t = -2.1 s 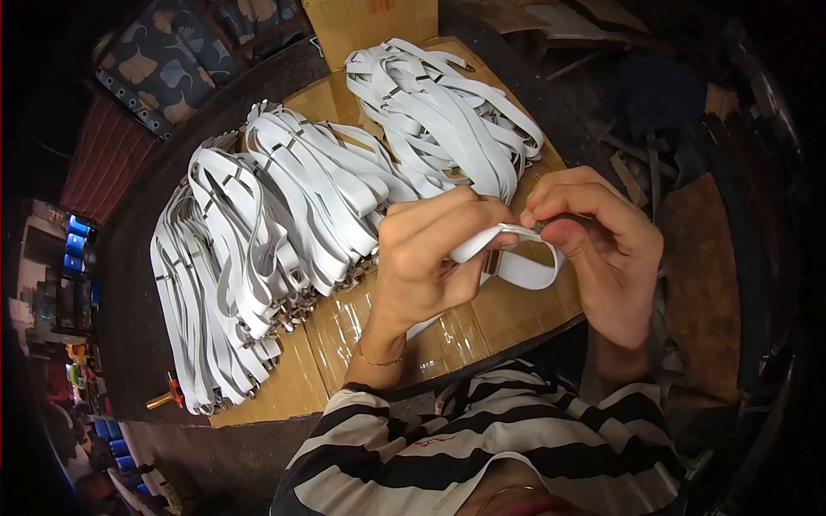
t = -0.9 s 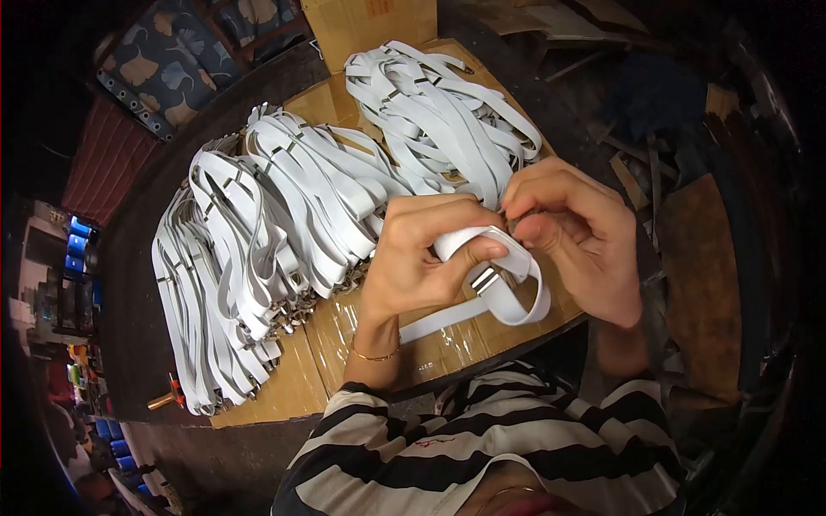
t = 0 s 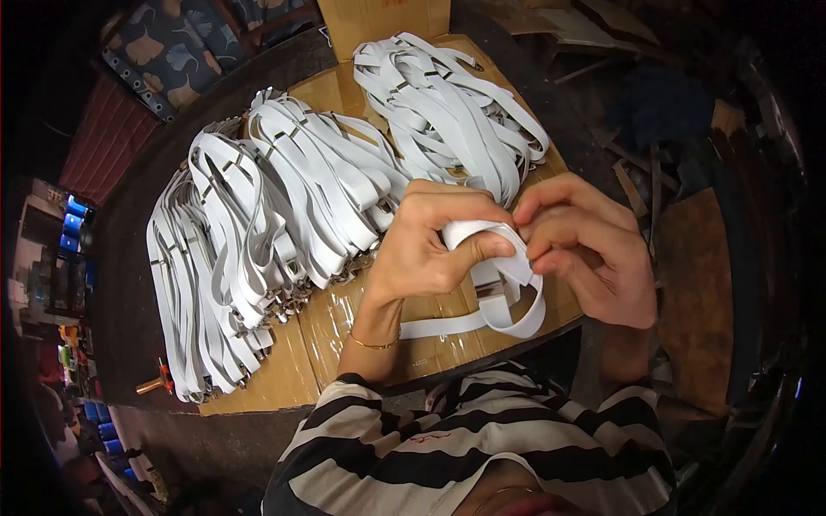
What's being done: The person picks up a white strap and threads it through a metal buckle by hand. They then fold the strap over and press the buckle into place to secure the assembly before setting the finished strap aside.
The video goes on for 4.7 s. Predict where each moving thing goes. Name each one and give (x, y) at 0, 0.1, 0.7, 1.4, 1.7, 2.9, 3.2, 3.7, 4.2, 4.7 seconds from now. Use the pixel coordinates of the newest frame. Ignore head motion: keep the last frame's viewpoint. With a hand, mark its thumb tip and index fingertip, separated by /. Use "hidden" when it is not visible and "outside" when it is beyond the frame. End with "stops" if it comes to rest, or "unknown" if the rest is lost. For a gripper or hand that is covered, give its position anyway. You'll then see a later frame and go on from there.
white suspender strap with metal clips: (515, 266) (520, 268) (515, 266) (512, 265) (514, 276) (522, 276) (523, 272) (523, 258) (527, 248) (512, 247)
small grey block: hidden hidden hidden hidden (515, 250) hidden hidden hidden (557, 213) (542, 221)
left hand: (508, 251)/(507, 234) (515, 252)/(510, 237) (509, 249)/(504, 235) (508, 253)/(498, 232) (508, 262)/(502, 243) (519, 270)/(517, 247) (526, 266)/(515, 240) (520, 243)/(512, 226) (522, 239)/(513, 226) (462, 194)/(493, 170)
right hand: (534, 261)/(535, 254) (516, 240)/(522, 231) (532, 272)/(538, 245) (530, 272)/(535, 255) (514, 254)/(523, 235) (528, 254)/(532, 240) (545, 268)/(549, 255) (548, 232)/(544, 224) (550, 215)/(556, 200) (544, 224)/(546, 206)

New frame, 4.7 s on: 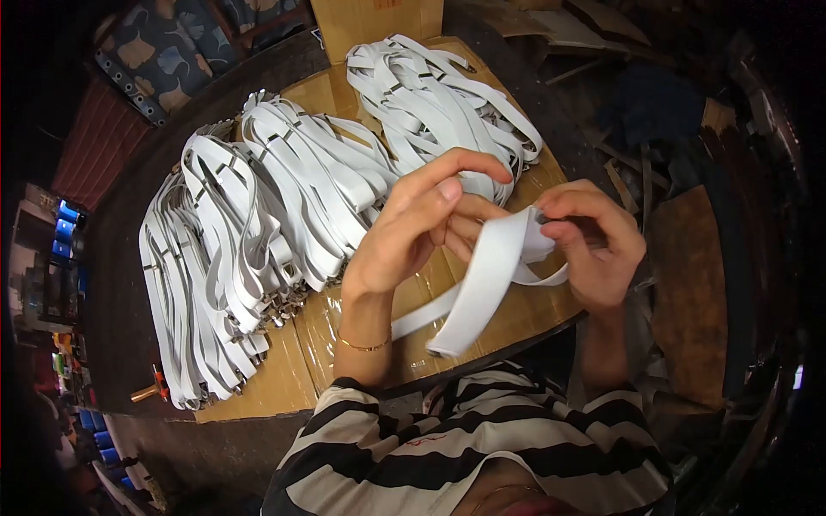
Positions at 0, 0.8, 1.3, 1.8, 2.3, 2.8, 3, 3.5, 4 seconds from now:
white suspender strap with metal clips: (514, 245) (541, 206) (470, 145) (499, 148) (428, 248) (400, 251) (411, 263) (495, 297) (529, 299)
small grey block: (542, 219) hidden hidden hidden hidden hidden hidden (548, 305) hidden
left hand: (465, 193)/(494, 169) (524, 227)/(503, 160) (475, 173)/(445, 137) (519, 188)/(542, 113) (497, 293)/(413, 254) (385, 344)/(373, 264) (437, 303)/(405, 239) (486, 268)/(503, 253) (504, 294)/(491, 280)
right hand: (544, 222)/(547, 204) (540, 168)/(526, 152) (564, 164)/(568, 148) (515, 254)/(513, 238) (475, 247)/(483, 236) (512, 84)/(488, 106) (455, 84)/(448, 88) (544, 311)/(554, 273) (532, 293)/(541, 276)

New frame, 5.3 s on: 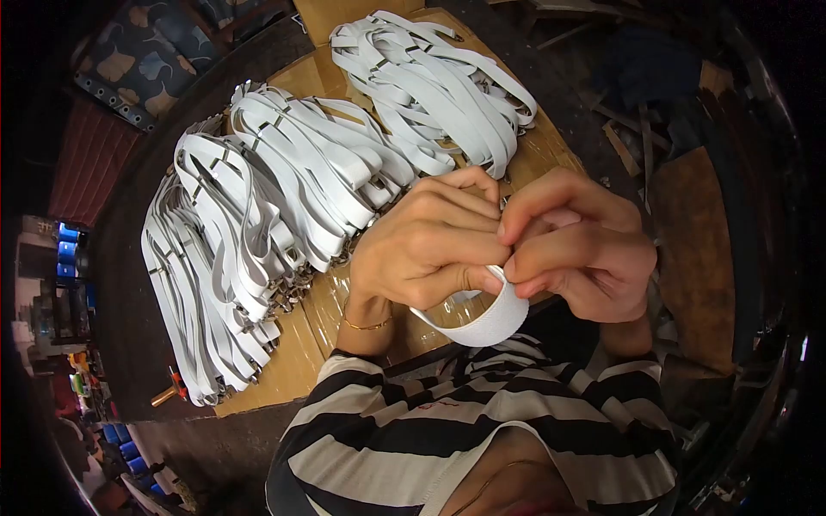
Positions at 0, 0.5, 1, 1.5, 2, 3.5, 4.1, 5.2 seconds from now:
white suspender strap with metal clips: (506, 289) (514, 286) (511, 280) (522, 269) (515, 289) (518, 277) (536, 259) (547, 265)
small grey block: hidden (521, 278) (529, 266) (536, 254) hidden hidden (561, 242) (579, 246)
left hand: (505, 300)/(481, 266) (504, 306)/(478, 266) (509, 287)/(485, 259) (515, 282)/(485, 250) (515, 307)/(495, 270) (519, 285)/(492, 256) (526, 253)/(510, 238) (533, 249)/(523, 241)
right hand: (518, 297)/(517, 272) (520, 292)/(520, 265) (518, 292)/(527, 265) (525, 261)/(534, 237) (528, 313)/(546, 291) (538, 285)/(545, 271) (555, 247)/(558, 233) (566, 256)/(574, 229)

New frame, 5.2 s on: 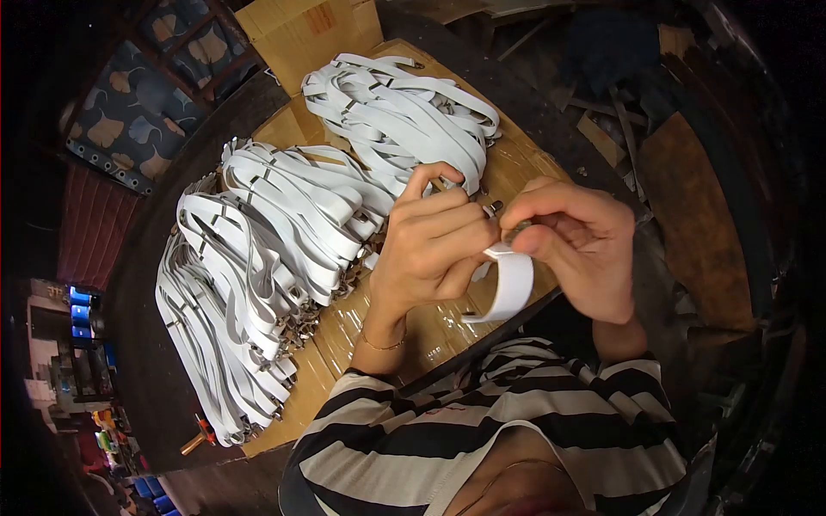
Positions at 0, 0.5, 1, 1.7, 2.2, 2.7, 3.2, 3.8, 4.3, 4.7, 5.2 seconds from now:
white suspender strap with metal clips: (506, 258) (519, 255) (500, 281) (504, 261) (509, 267) (512, 264) (514, 256) (505, 248) (493, 248) (489, 242) (496, 252)
small grey block: (516, 232) (526, 219) (514, 275) (527, 248) hidden hidden hidden hidden (515, 237) hidden hidden
left hand: (492, 247)/(478, 241) (491, 242)/(486, 238) (507, 278)/(485, 265) (490, 259)/(487, 239) (477, 256)/(484, 236) (481, 248)/(482, 236) (488, 248)/(486, 238) (486, 245)/(482, 225) (474, 239)/(478, 222) (470, 230)/(476, 213) (469, 235)/(473, 220)
right hand: (507, 244)/(508, 218) (510, 234)/(513, 218) (501, 287)/(508, 265) (539, 241)/(540, 206) (514, 254)/(518, 250) (516, 250)/(520, 246) (527, 242)/(528, 244) (533, 241)/(530, 238) (525, 239)/(528, 232) (513, 228)/(516, 226) (511, 235)/(509, 235)

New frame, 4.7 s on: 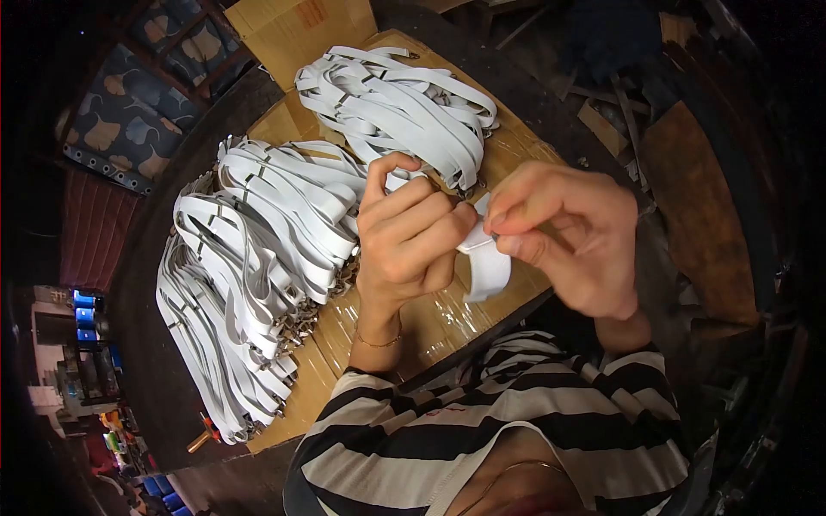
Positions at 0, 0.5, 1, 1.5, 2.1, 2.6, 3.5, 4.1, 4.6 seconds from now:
white suspender strap with metal clips: (481, 245) (488, 256) (490, 265) (486, 241) (501, 193) (481, 220) (542, 211) (561, 225) (591, 236)
small grey block: hidden hidden hidden hidden (526, 218) (562, 212) (617, 199) (631, 215) (653, 244)
left hand: (461, 232)/(467, 215) (461, 237)/(464, 222) (475, 244)/(476, 229) (461, 221)/(469, 209) (473, 220)/(471, 189) (290, 502)/(280, 464) outside/(348, 477) (378, 499)/(378, 449) outside
right hand: (505, 232)/(508, 231) (503, 240)/(500, 241) (506, 249)/(503, 248) (498, 222)/(495, 215) (532, 221)/(522, 208) (578, 211)/(554, 193) (623, 205)/(617, 190) (635, 217)/(631, 205) (665, 244)/(658, 236)

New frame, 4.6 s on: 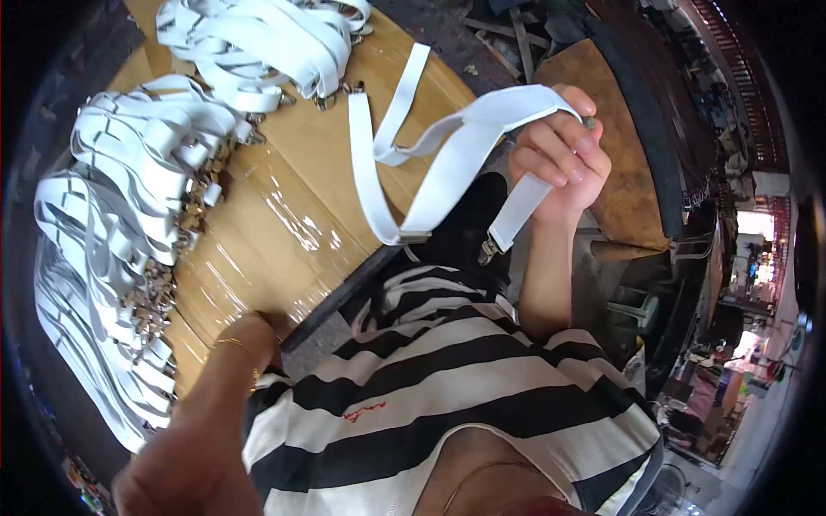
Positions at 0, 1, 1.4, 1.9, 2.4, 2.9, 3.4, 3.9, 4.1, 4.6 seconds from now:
white suspender strap with metal clips: (497, 114) (522, 159) (499, 141) (509, 196) (505, 181) (498, 165) (487, 170) (486, 158) (509, 160) (500, 165)
small grey block: (590, 124) (616, 154) (602, 150) (582, 145) (574, 143) hidden hidden hidden hidden hidden
right hand: (605, 126)/(598, 112) (627, 150)/(619, 134) (596, 118)/(590, 108) (614, 151)/(589, 135) (597, 155)/(578, 131) (603, 169)/(591, 116) (497, 146)/(502, 119) (508, 127)/(490, 114) (546, 98)/(546, 63) (523, 133)/(518, 88)

